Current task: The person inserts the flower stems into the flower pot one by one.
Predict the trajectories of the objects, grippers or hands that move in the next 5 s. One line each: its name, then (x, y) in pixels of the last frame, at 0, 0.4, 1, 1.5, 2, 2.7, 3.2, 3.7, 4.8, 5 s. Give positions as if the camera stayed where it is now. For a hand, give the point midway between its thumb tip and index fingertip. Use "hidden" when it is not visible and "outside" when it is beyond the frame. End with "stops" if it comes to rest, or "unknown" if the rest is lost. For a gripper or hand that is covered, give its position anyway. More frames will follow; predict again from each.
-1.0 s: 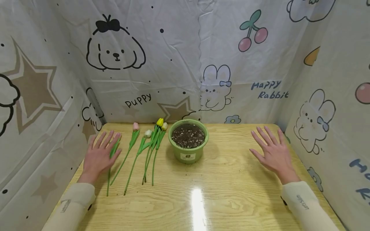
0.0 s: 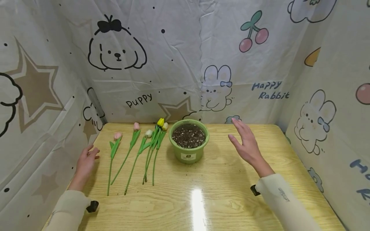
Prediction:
peach-pink tulip: (112, 159) (112, 159) (112, 159) (112, 159) (113, 159) (111, 160) (114, 158) (116, 156) (128, 145) (133, 140)
left hand: (97, 145) (97, 151) (102, 155) (108, 156) (114, 158) (113, 160) (116, 158) (118, 157) (129, 143) (133, 139)
right hand: (229, 127) (218, 126) (205, 129) (204, 132) unknown

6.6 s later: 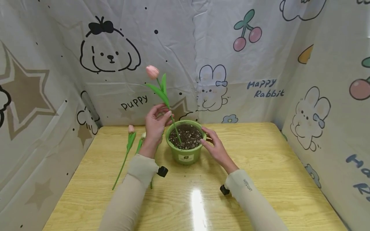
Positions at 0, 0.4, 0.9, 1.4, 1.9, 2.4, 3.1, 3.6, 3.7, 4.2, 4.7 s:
peach-pink tulip: (168, 106) (178, 104) (184, 104) (190, 104) (194, 106) (198, 106) (197, 106) (198, 107) (198, 107) (194, 106) (196, 108)
left hand: (170, 108) (180, 106) (184, 105) (189, 106) (193, 108) (197, 111) (197, 111) (197, 113) (197, 113) stops

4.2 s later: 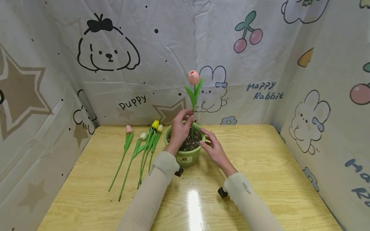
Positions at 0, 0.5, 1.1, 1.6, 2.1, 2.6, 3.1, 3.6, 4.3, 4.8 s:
peach-pink tulip: (194, 107) (196, 109) (197, 111) (198, 112) (198, 113) stops
left hand: (193, 113) (194, 115) (195, 118) (195, 119) (195, 120) (196, 122) (196, 123) (196, 123) (197, 122) (192, 119)

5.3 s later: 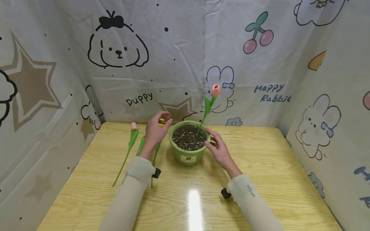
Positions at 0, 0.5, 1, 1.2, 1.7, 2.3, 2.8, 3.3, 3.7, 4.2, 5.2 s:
light pink tulip: (129, 151) (129, 151) (129, 151) (129, 151) (129, 151) (130, 151) (125, 153) (125, 154) (126, 152) (127, 148) (140, 126)
left hand: (171, 117) (144, 129) (126, 144) (123, 149) (123, 156) (128, 161) (127, 161) (128, 159) (127, 158) (128, 154) (141, 139)

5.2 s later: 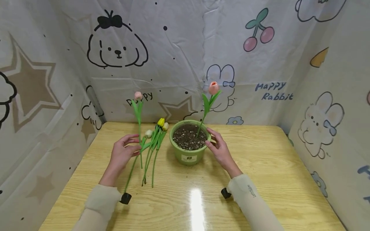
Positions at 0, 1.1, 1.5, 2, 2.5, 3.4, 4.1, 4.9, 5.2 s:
light pink tulip: (140, 126) (169, 95) (176, 93) (183, 93) (188, 96) (193, 99) (197, 101) (198, 103) (199, 105)
left hand: (141, 139) (172, 114) (180, 111) (186, 110) (190, 112) (192, 114) (194, 115) (195, 118) (195, 120)

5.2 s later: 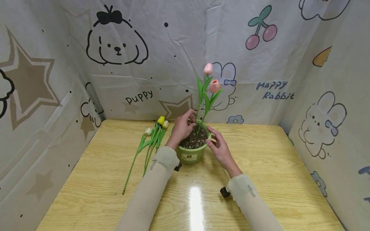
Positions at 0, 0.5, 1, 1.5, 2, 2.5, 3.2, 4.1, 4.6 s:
left hand: (195, 119) (195, 120) (195, 121) (195, 121) (195, 119) (195, 118) (188, 116) (152, 134) (136, 150)

